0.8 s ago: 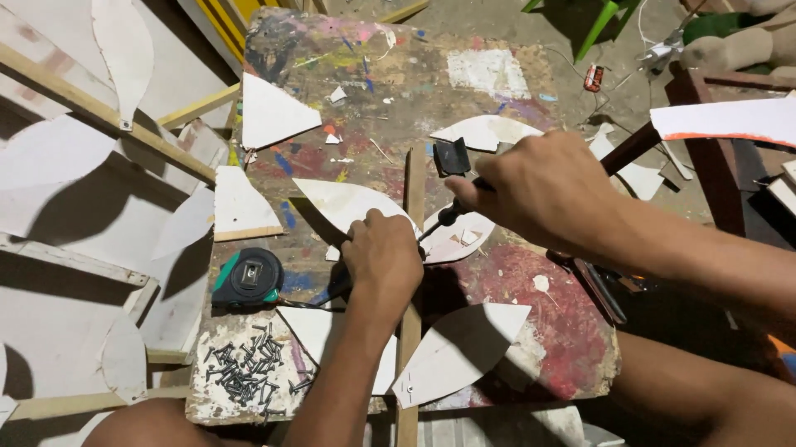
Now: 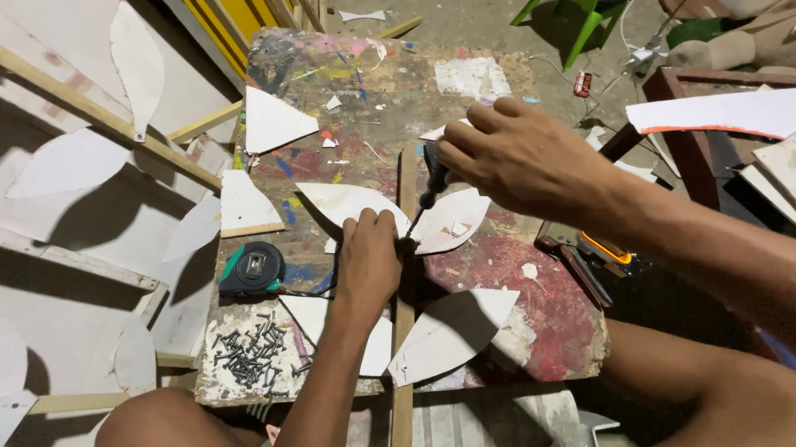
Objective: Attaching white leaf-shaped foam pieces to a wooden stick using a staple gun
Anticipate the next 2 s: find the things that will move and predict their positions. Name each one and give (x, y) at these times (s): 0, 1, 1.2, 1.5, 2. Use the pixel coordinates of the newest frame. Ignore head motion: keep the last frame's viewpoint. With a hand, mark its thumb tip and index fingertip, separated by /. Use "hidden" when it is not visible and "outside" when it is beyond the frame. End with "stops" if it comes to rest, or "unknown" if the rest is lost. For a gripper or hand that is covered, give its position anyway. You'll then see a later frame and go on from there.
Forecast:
black-handled screwdriver: (433, 184) (438, 170) stops
metal staple gun with orange trim: (585, 258) (570, 235) (572, 233) (575, 231) (511, 225)
left hand: (373, 249)/(391, 239) (453, 192)/(454, 181) (450, 193)/(452, 192) (450, 192)/(451, 193) (456, 188)/(454, 185)
right hand: (451, 185)/(459, 153) (551, 259)/(594, 239) (558, 254)/(590, 246) (550, 249)/(593, 244) (521, 250)/(490, 227)

